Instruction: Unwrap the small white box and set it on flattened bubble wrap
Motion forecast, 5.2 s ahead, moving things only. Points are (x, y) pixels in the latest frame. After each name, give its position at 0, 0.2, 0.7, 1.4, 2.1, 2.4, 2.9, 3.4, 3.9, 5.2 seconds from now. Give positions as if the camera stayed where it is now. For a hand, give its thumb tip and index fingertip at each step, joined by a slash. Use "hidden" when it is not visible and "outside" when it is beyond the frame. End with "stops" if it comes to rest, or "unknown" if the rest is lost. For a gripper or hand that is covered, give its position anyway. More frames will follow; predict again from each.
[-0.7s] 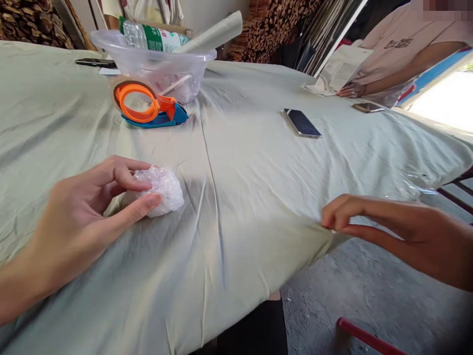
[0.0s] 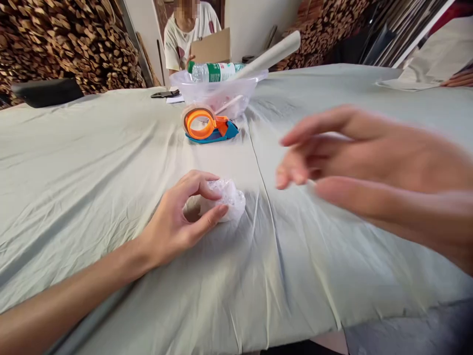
left hand: (227, 205)/(212, 206) (225, 200)/(212, 209) (227, 199)/(219, 161) (227, 206)/(222, 212) (223, 206)/(215, 213) (225, 206)/(212, 206) (229, 197)/(212, 206) (228, 205)/(209, 168) (218, 209)/(212, 170) (226, 223)/(214, 178)

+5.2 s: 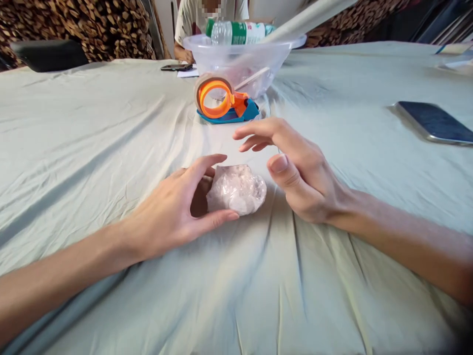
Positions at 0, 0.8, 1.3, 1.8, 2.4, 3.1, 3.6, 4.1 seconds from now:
sheet of bubble wrap: (236, 190) (218, 178) (217, 178) (215, 176) (216, 176) (216, 178) (216, 173) (212, 170)
small white box: hidden (216, 179) (216, 179) (212, 176) (215, 177) (215, 178) (213, 175) (202, 167)
left hand: (239, 218)/(228, 165) (184, 189)/(230, 166) (180, 191)/(230, 169) (184, 187)/(225, 163) (184, 188)/(226, 166) (185, 188)/(229, 166) (198, 192)/(227, 160) (209, 179)/(218, 154)
right hand: (267, 162)/(229, 142) (232, 178)/(238, 176) (234, 177)/(239, 179) (234, 178)/(234, 173) (235, 180)/(239, 180) (238, 180)/(241, 179) (243, 173)/(244, 186) (245, 176)/(244, 190)

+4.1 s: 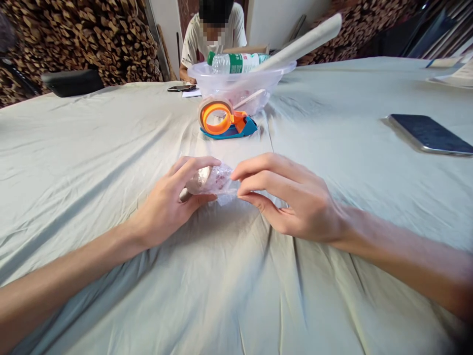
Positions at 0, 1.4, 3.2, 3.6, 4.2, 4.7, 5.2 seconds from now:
sheet of bubble wrap: (214, 182) (207, 178) hidden (209, 186) (216, 189) (220, 201) (226, 200)
piece of clear tape: (234, 189) (287, 210) outside outside hidden hidden hidden
left hand: (212, 190)/(220, 168) (209, 175)/(210, 157) unknown
right hand: (244, 189)/(243, 201) (272, 214)/(267, 228) (438, 316)/(391, 231) (436, 325)/(368, 191) (245, 168)/(223, 156) (239, 231)/(237, 223) (242, 227)/(235, 209)

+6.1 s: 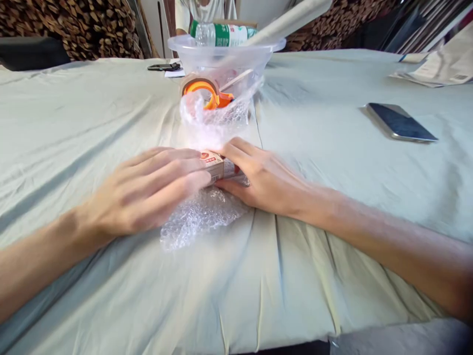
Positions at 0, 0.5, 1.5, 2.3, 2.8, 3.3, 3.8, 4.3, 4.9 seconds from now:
sheet of bubble wrap: (208, 182) (201, 178) (204, 194) (214, 206) stops
small white box: (215, 167) (220, 163) (265, 137) (260, 133) (262, 130) (262, 130) (246, 108) (207, 165) (207, 165)
left hand: (185, 190)/(213, 185) (186, 186)/(194, 161) (192, 195)/(196, 151) (192, 189)/(191, 153) (197, 187)/(187, 155) (192, 189)/(187, 162) (197, 189)/(192, 159) (197, 190)/(187, 154) (182, 170)/(195, 134)
right hand: (218, 180)/(204, 152) (221, 162)/(233, 165) (249, 135)/(258, 126) (259, 147)/(249, 121) (230, 188)/(211, 159) (253, 144)/(246, 110) (246, 126)/(250, 89) (222, 162)/(207, 136) (235, 152)/(219, 124)

